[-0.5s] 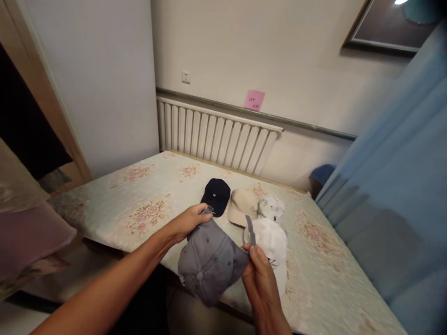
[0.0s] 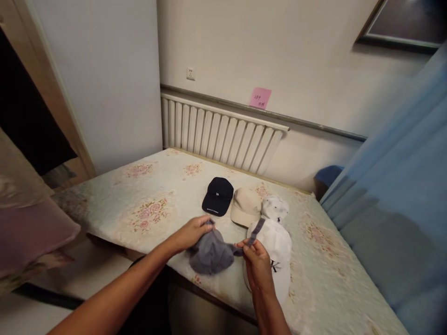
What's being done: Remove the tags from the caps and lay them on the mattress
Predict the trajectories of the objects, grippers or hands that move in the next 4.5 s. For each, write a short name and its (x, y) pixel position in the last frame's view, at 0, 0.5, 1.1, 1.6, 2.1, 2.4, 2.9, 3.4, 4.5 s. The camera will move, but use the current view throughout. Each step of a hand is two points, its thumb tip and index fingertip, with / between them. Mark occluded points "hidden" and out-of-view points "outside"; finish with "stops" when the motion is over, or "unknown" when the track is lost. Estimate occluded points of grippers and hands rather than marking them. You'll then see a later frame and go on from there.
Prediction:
gray embroidered cap: (212, 252) (212, 264) (207, 255) (206, 253) (205, 251) (205, 253) stops
left hand: (214, 226)/(213, 230) (216, 250)/(212, 253) (220, 270)/(221, 264) (220, 272)/(223, 267) (219, 270)/(221, 271) (218, 274)/(224, 270) (214, 270)/(219, 263) (214, 269)/(216, 261) (217, 273)/(220, 268)
right hand: (244, 244)/(245, 242) (237, 253)/(235, 252) (223, 259)/(226, 260) (226, 260)/(229, 262) (225, 261)/(227, 262) (224, 262)/(227, 263) (228, 259)/(227, 259) (227, 268)/(226, 270) (220, 268)/(221, 270)

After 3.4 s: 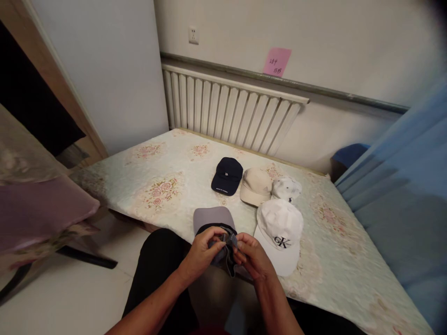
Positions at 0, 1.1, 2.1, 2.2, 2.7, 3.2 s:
left hand: (224, 242)/(226, 235) (228, 246)/(231, 241) (226, 249)/(228, 245) (226, 248)/(227, 244) (226, 251)/(227, 241) (225, 241)/(222, 245)
right hand: (238, 242)/(236, 243) (231, 241)/(231, 244) (228, 247)/(226, 241) (228, 246)/(227, 240) (230, 250)/(226, 242) (229, 253)/(225, 243)

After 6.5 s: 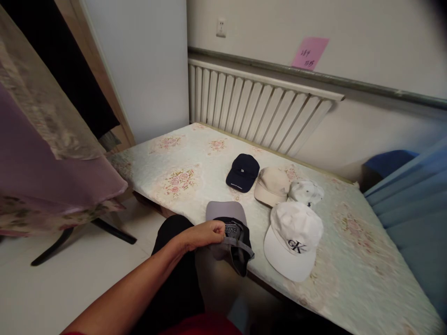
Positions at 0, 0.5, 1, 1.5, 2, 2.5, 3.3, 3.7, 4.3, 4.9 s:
left hand: (222, 241)/(219, 239) (222, 240)/(220, 239) (224, 240)/(221, 239) (230, 245)/(226, 241) (231, 247)/(231, 243) (228, 250)/(233, 246) stops

